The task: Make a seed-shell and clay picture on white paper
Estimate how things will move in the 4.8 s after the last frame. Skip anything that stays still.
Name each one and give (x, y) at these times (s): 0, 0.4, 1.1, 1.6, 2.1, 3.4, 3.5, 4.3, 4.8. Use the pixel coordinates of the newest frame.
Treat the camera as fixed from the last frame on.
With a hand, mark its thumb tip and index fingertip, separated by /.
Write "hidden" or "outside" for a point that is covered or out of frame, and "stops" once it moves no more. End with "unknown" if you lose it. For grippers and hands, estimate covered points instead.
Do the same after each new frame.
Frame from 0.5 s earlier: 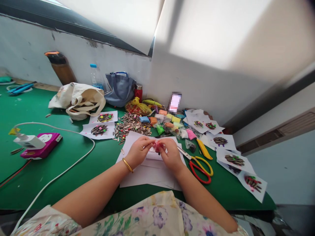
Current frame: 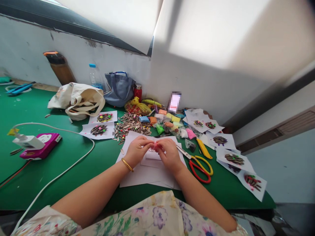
small bag of red clay: (158, 146) (159, 146) (158, 146) (158, 146) (158, 145) (175, 138) stops
left hand: (153, 144)/(155, 144) (154, 147)/(159, 142) (154, 146)/(154, 144) (152, 145)/(153, 145) (151, 142)/(149, 145) (156, 147)/(155, 152) (156, 147)/(156, 153) (149, 160)/(153, 145) (149, 160)/(153, 145)
right hand: (157, 147)/(156, 147) (161, 145)/(158, 145) (161, 145)/(158, 145) (160, 145)/(158, 146) (163, 144)/(160, 144) (156, 150)/(154, 148) (157, 150)/(155, 148) (158, 161)/(152, 156) (155, 163)/(151, 158)

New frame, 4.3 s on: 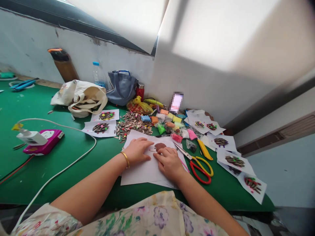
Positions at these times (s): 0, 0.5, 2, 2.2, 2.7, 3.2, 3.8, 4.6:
right hand: (159, 161)/(153, 155) (157, 162)/(153, 157) (157, 161)/(153, 157) (157, 161)/(153, 157) (162, 155)/(156, 154) (159, 152)/(154, 150) (158, 153)/(153, 151) (157, 155)/(152, 152)

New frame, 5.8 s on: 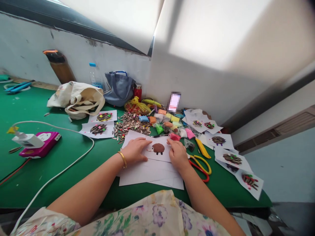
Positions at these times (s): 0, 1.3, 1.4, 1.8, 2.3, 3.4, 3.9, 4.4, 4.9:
handful of striped seed shells: hidden hidden hidden hidden hidden (125, 129) (134, 137) (136, 138) (138, 139)
left hand: (147, 160)/(152, 142) (144, 163)/(143, 142) (144, 150)/(143, 140) (144, 128)/(142, 123) (145, 123)/(142, 122) (128, 123)/(127, 124) (137, 129)/(136, 130) (138, 130)/(138, 131) (140, 131)/(139, 132)
right hand: (172, 150)/(167, 140) (169, 151)/(162, 143) (169, 151)/(162, 142) (169, 151)/(162, 142) (169, 151)/(162, 142) (171, 151)/(164, 143) (146, 139)/(145, 137) (141, 138)/(142, 140) (143, 136)/(145, 140)

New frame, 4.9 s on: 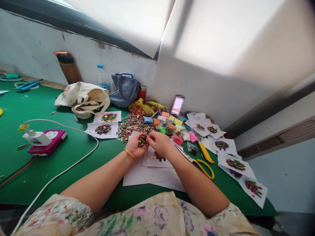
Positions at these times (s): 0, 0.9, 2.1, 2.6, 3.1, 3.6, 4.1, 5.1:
handful of striped seed shells: (142, 140) (147, 146) stops
single striped seed shell: (147, 137) (154, 139) (158, 151) (158, 151) (158, 152) (157, 152) (157, 152) hidden
left hand: (144, 132)/(144, 133) (153, 139)/(152, 140) (151, 137)/(151, 138) stops
right hand: (148, 138)/(150, 141) (157, 139)/(156, 139) (160, 150)/(157, 153) (160, 150)/(158, 153) (161, 152)/(157, 154) (158, 153)/(156, 154) (160, 152)/(158, 153) (151, 143)/(150, 145)

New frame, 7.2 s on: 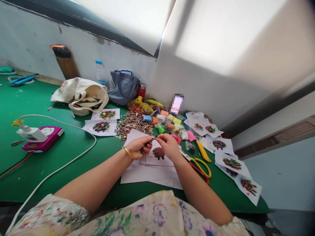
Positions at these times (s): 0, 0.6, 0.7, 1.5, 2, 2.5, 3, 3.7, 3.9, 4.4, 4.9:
single striped seed shell: (155, 139) (157, 150) (157, 150) (156, 150) hidden hidden hidden hidden hidden hidden hidden
single striped seed shell: hidden hidden hidden hidden hidden hidden (151, 133) (150, 136) (151, 137) (159, 141) (158, 154)
left hand: (152, 138)/(151, 138) (147, 134)/(146, 136) (147, 134)/(146, 136) (147, 134)/(146, 136) (145, 132)/(146, 133) (143, 130)/(146, 131) (147, 133)/(148, 135) (151, 134)/(150, 137) (152, 136)/(151, 138) (148, 134)/(150, 136) (147, 134)/(149, 136)
right hand: (158, 138)/(157, 139) (159, 148)/(158, 150) (159, 148)/(158, 150) (156, 149)/(158, 151) (156, 143)/(155, 145) (144, 140)/(143, 139) (154, 134)/(153, 135) (153, 136)/(151, 137) (153, 137)/(152, 136) (160, 142)/(159, 142) (160, 156)/(157, 156)

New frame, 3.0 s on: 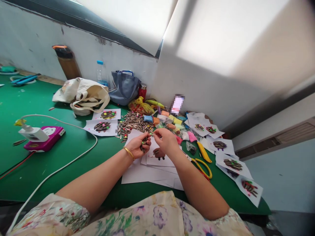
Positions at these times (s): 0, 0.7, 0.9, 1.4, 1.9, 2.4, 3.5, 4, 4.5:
single striped seed shell: (152, 133) (151, 136) (151, 137) (160, 141) (158, 154) (157, 155) (157, 154) (158, 154) hidden
right hand: (155, 135)/(154, 135) (154, 137)/(152, 137) (154, 137)/(153, 137) (161, 143)/(159, 142) (161, 157)/(158, 157) (160, 155)/(158, 156) (160, 156)/(158, 155) (161, 152)/(161, 152) (148, 143)/(147, 142)

